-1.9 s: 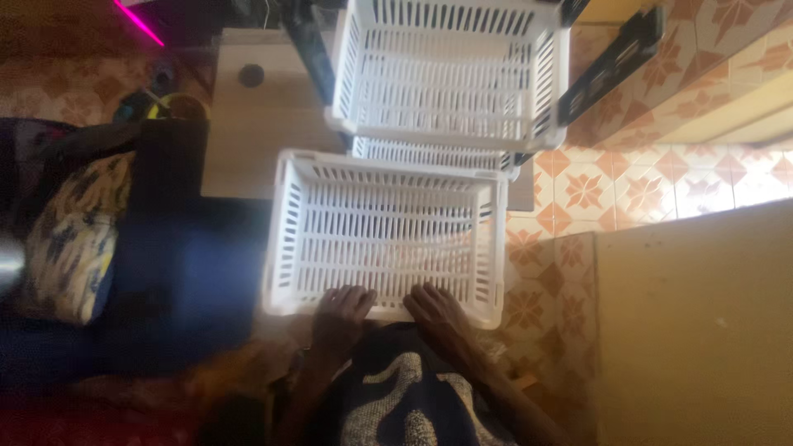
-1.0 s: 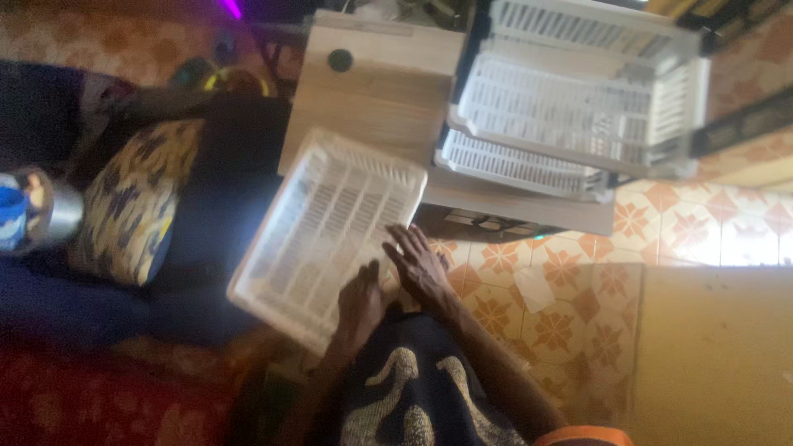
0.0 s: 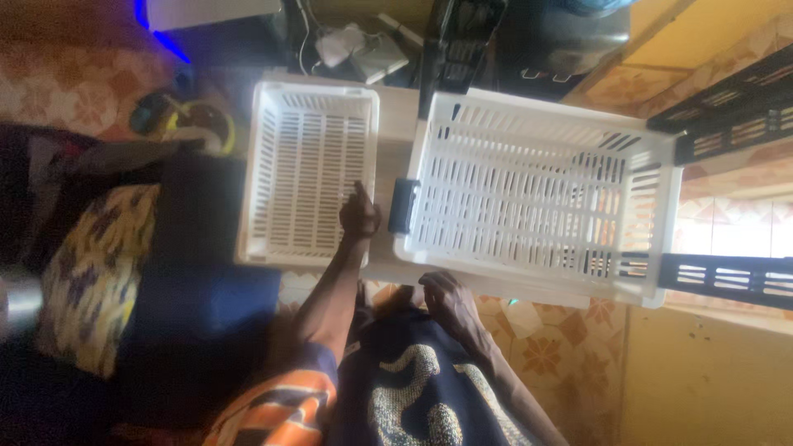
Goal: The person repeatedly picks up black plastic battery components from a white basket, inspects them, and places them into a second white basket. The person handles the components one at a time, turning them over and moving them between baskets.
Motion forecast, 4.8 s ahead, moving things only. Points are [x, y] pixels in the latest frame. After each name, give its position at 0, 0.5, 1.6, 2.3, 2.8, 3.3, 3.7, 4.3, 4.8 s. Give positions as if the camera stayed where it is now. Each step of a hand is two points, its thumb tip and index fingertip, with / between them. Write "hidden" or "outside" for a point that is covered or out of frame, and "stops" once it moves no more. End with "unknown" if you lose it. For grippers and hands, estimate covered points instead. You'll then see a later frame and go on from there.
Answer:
white slotted plastic basket: [310, 176] [327, 174] stops
narrow black plastic rack post: [403, 206] [403, 206] [422, 219] [380, 182] [315, 180] stops
black plastic corner rack post: [458, 43] [458, 43] [458, 43] [458, 43] [458, 43] [458, 43] [502, 16] outside outside
left hand: [376, 200]/[355, 175] [385, 220]/[386, 202] [452, 192]/[443, 198] [352, 173]/[401, 172] [311, 183]/[298, 161] [406, 124]/[401, 100] [484, 58]/outside [531, 19]/outside outside
right hand: [430, 288]/[423, 282] [419, 268]/[418, 270] [433, 146]/[449, 167] [424, 150]/[445, 172] [431, 143]/[446, 163] [477, 109]/[502, 123] [471, 92]/[521, 46] [458, 100]/[514, 54] [457, 106]/[505, 49]

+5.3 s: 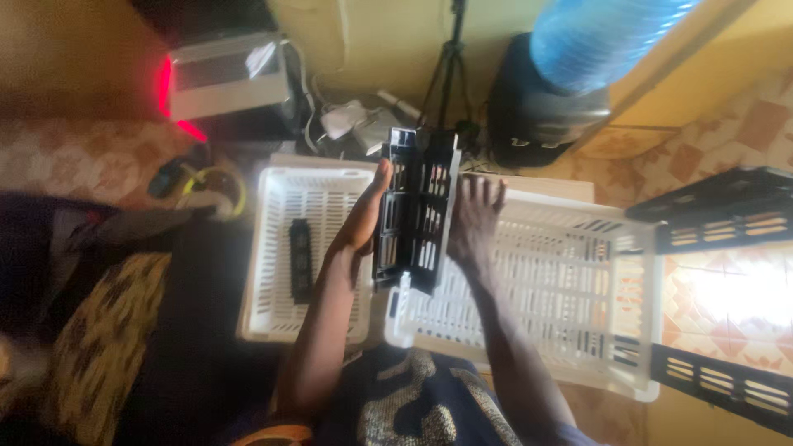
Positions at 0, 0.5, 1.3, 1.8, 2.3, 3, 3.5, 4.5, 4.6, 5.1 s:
black plastic corner rack post: [415, 208] [337, 278] [384, 299] [384, 299] [384, 299] [384, 299] [384, 299] hidden hidden hidden
narrow black plastic rack post: [725, 387] [725, 387] [725, 387] [725, 387] [687, 365] [703, 420] outside [383, 291] [348, 280] [350, 278]
left hand: [380, 163]/[394, 157] [320, 253]/[322, 252] [381, 255]/[390, 253] [652, 403]/[669, 355] [713, 420]/[736, 345] [728, 415]/[734, 339] [710, 425]/[717, 332] [367, 278]/[382, 275] [338, 258]/[331, 252] [357, 272]/[334, 255]
right hand: [444, 214]/[459, 171] [409, 232]/[452, 184] [496, 299]/[518, 283] [727, 413]/[764, 439] [706, 375]/[703, 359] [727, 395]/[720, 390] outside/[792, 365] [452, 338]/[444, 328] [429, 326]/[431, 311] [426, 305]/[438, 287]

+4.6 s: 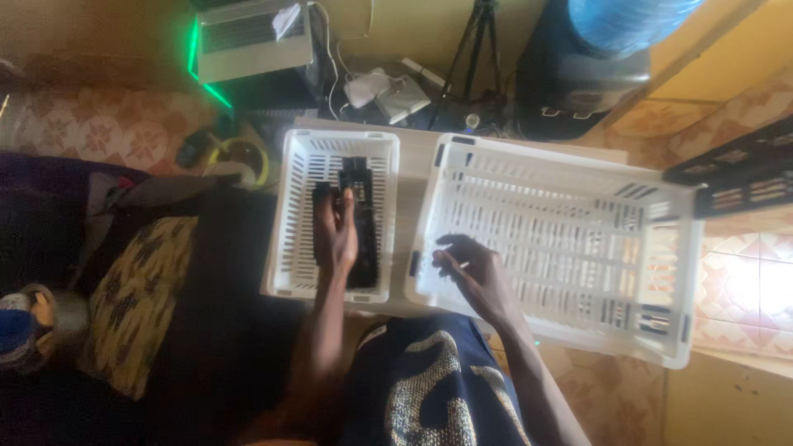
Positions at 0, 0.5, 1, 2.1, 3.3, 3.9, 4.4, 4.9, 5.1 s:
black plastic corner rack post: [737, 173] [737, 173] [737, 173] [762, 159] outside [607, 199] [354, 180] [314, 225] [319, 216]
left hand: [349, 195]/[343, 193] [370, 221]/[347, 204] [469, 147]/[464, 140] [736, 226]/[717, 161] [714, 228]/[700, 154] [570, 224]/[563, 209] [331, 215]/[329, 207] [306, 236]/[292, 228] [312, 236]/[296, 226]
right hand: [437, 255]/[439, 245] [434, 239]/[448, 225] [669, 208]/[663, 214] [748, 173]/[743, 175] outside [631, 194]/[600, 187] [447, 255]/[450, 236] [421, 268]/[449, 234] [426, 268]/[451, 237]

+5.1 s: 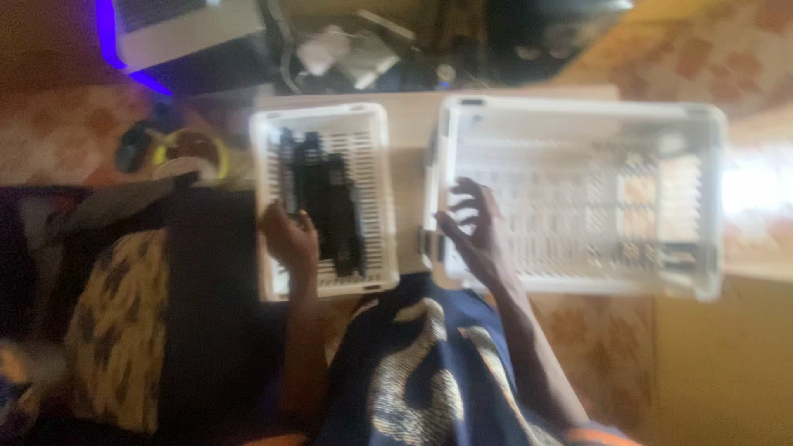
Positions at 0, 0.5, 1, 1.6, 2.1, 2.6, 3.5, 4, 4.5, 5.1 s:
white slotted plastic basket: [576, 198] [576, 198] [576, 198] [555, 201] [559, 197] [558, 194] [309, 222] [267, 191] [310, 162] [275, 169]
left hand: [300, 207]/[280, 199] [405, 179]/[407, 178] [591, 242]/[590, 233] [699, 315]/[684, 296] [680, 307]/[688, 283] [676, 292]/[686, 288] [492, 212]/[496, 204] [373, 293]/[376, 283] [286, 283]/[283, 273] [218, 281]/[212, 259]
right hand: [436, 218]/[456, 182] [532, 228]/[531, 215] [653, 255]/[656, 248] [685, 292]/[699, 254] [632, 264]/[654, 243] [632, 254]/[627, 240] [613, 263]/[654, 255] [507, 244]/[503, 248] [432, 227]/[438, 189] [361, 273]/[372, 243]

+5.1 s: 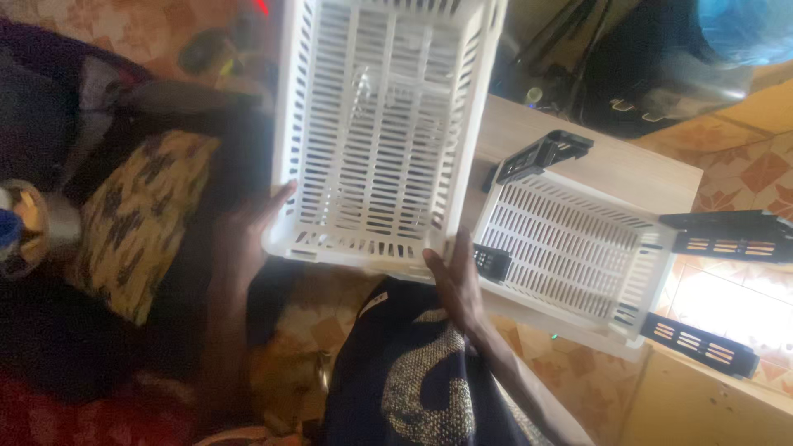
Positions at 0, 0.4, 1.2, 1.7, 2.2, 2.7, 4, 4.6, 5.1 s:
white slotted plastic basket: [382, 124] [399, 165] [389, 171] stops
narrow black plastic rack post: [699, 346] [699, 346] [699, 346] [699, 346] [699, 346] [695, 351] [640, 296] [461, 189] [421, 199]
left hand: [287, 211]/[292, 188] [307, 227]/[326, 208] [443, 237]/[448, 233] [656, 345]/[662, 335] [672, 376]/[691, 314] [683, 365]/[715, 340] [610, 299]/[616, 297] [428, 237]/[423, 209] [425, 233]/[413, 208]
right hand: [429, 254]/[447, 230] [434, 263]/[448, 244] [536, 286]/[534, 281] [660, 346]/[666, 338] [703, 374]/[737, 369] [713, 340]/[697, 341] [684, 289]/[651, 261] [480, 298]/[495, 256] [460, 299]/[499, 249]

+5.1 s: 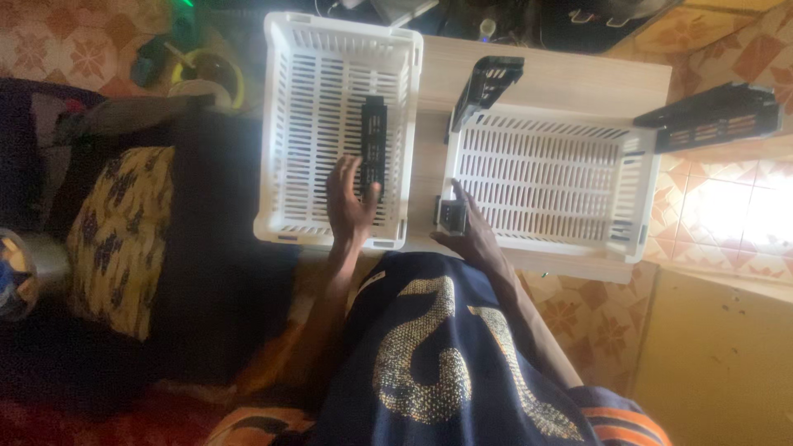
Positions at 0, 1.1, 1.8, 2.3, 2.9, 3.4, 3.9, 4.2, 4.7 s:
narrow black plastic rack post: [452, 216] [449, 231] [444, 188] [382, 180] [335, 156] [343, 133] stops
left hand: [380, 180]/[362, 158] [466, 210]/[456, 208] [461, 202]/[474, 197] [348, 157]/[412, 176] [338, 146]/[324, 136] [397, 155]/[396, 148] [577, 190]/[579, 179] [638, 166]/[631, 107] [683, 162]/[638, 96]
right hand: [430, 239]/[458, 179] [450, 208]/[451, 185] [426, 215]/[438, 179] [416, 222]/[445, 173] [428, 223]/[448, 173] [473, 208]/[483, 188] [641, 177]/[638, 171] [662, 175]/[680, 160] [704, 151]/[740, 124]

